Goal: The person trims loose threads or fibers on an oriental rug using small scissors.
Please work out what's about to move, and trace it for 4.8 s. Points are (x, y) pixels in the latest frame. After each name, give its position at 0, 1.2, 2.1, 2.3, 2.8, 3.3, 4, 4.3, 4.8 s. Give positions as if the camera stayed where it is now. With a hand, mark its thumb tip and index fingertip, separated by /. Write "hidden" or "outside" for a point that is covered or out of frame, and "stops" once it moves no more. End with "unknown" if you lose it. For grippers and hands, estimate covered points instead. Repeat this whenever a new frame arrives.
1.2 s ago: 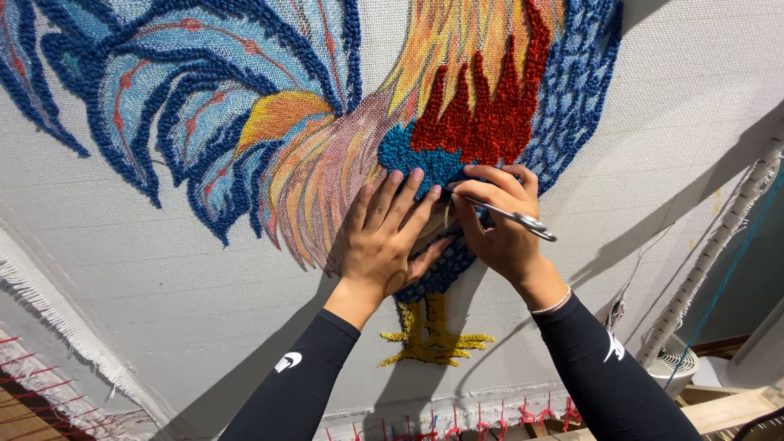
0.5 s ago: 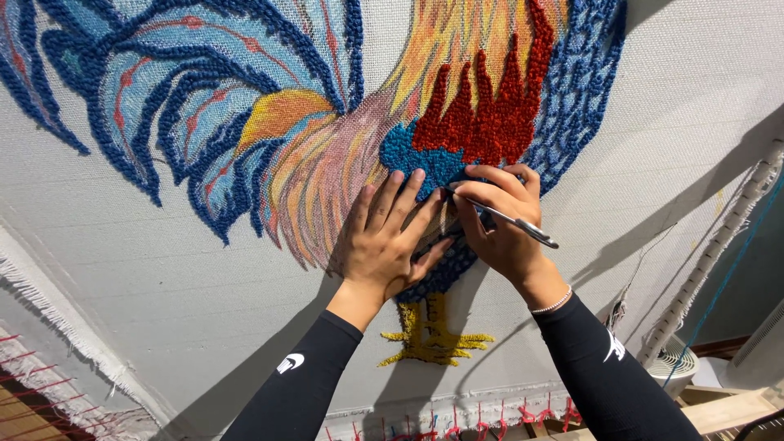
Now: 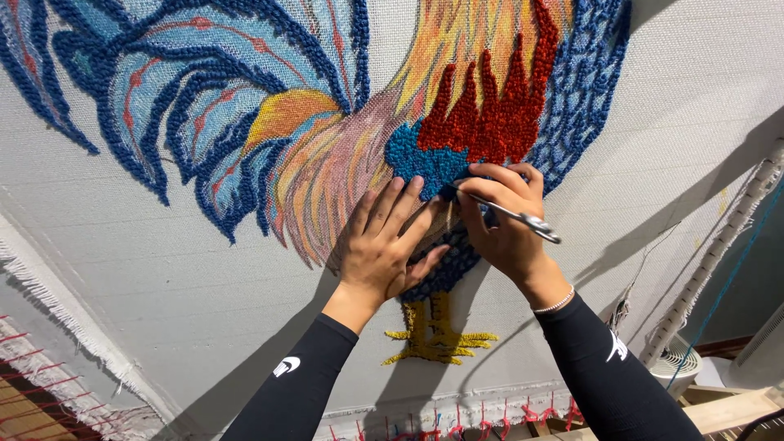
small metal scissors: (510, 214) (541, 254) (553, 261) (557, 260) (559, 257) (557, 254) (589, 263) (589, 251) (502, 190)
left hand: (442, 243)/(436, 199) (443, 253)/(434, 202) (448, 225)/(438, 213) (456, 215)/(446, 209) (434, 211)/(425, 210) (451, 231)/(451, 205) (422, 203)/(376, 134) (425, 208)/(399, 143) (419, 205)/(388, 144)
right hand: (462, 191)/(464, 187) (488, 230)/(492, 222) (501, 237)/(506, 229) (505, 236)/(509, 226) (506, 234)/(509, 225) (505, 234)/(506, 224) (547, 237)/(526, 228) (542, 224)/(540, 213) (441, 166)/(433, 155)

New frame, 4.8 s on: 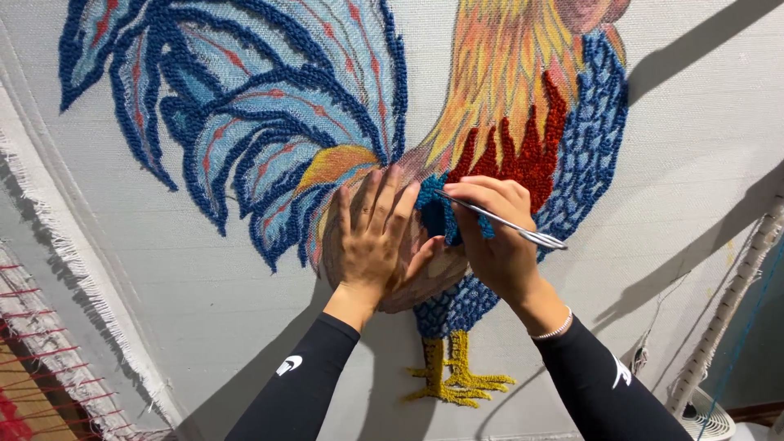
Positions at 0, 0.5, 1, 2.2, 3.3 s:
small metal scissors: (507, 223) (488, 204) (478, 199) (491, 194) (488, 193)
right hand: (457, 203)/(451, 193) (441, 194)/(438, 184) (437, 193)/(433, 183) (439, 189)/(440, 179) (438, 186)/(437, 179)

